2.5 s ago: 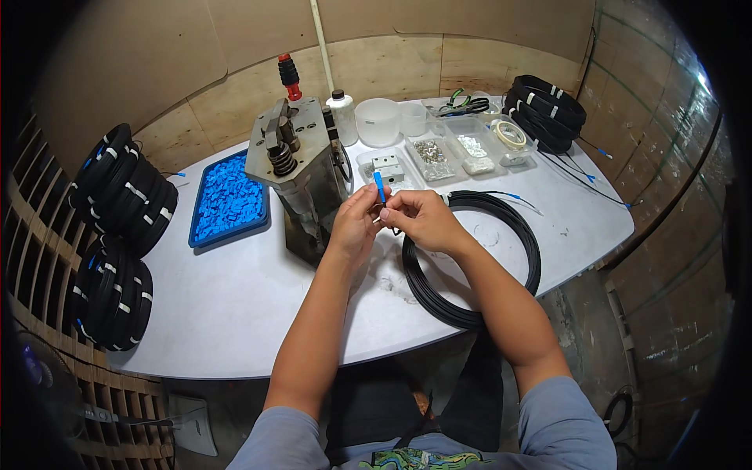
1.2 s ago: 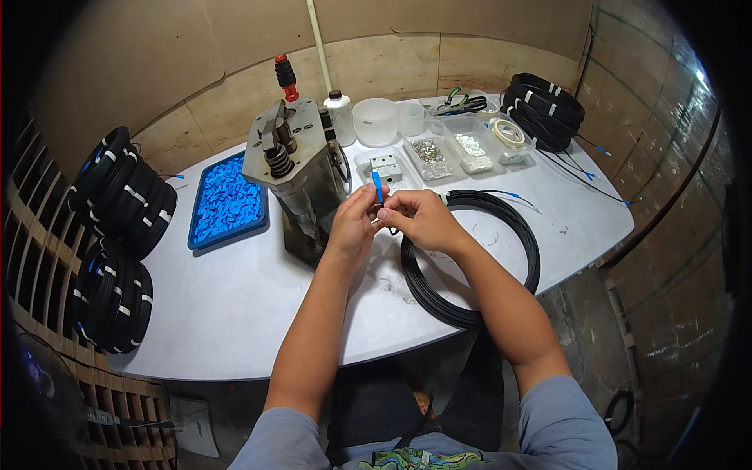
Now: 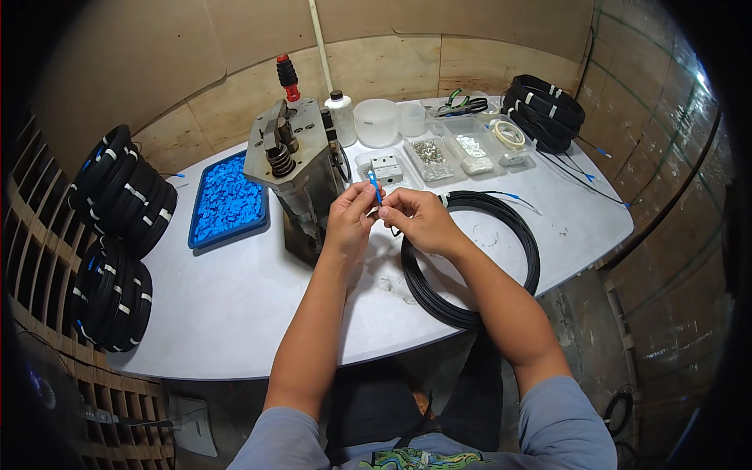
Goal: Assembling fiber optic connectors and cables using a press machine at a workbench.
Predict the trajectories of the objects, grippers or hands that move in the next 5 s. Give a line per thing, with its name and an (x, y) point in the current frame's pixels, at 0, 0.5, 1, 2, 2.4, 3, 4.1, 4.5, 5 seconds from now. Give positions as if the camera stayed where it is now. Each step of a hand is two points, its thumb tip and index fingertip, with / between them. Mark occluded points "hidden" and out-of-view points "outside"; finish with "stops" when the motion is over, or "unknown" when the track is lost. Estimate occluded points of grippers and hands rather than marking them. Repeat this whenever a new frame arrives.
left hand: (366, 186)/(376, 185) (367, 186)/(375, 185) (368, 186)/(377, 186) (367, 186)/(375, 189) (365, 186)/(372, 189) (368, 188)/(374, 187) (383, 190)/(385, 192) (377, 190)/(378, 187) (362, 186)/(377, 180)

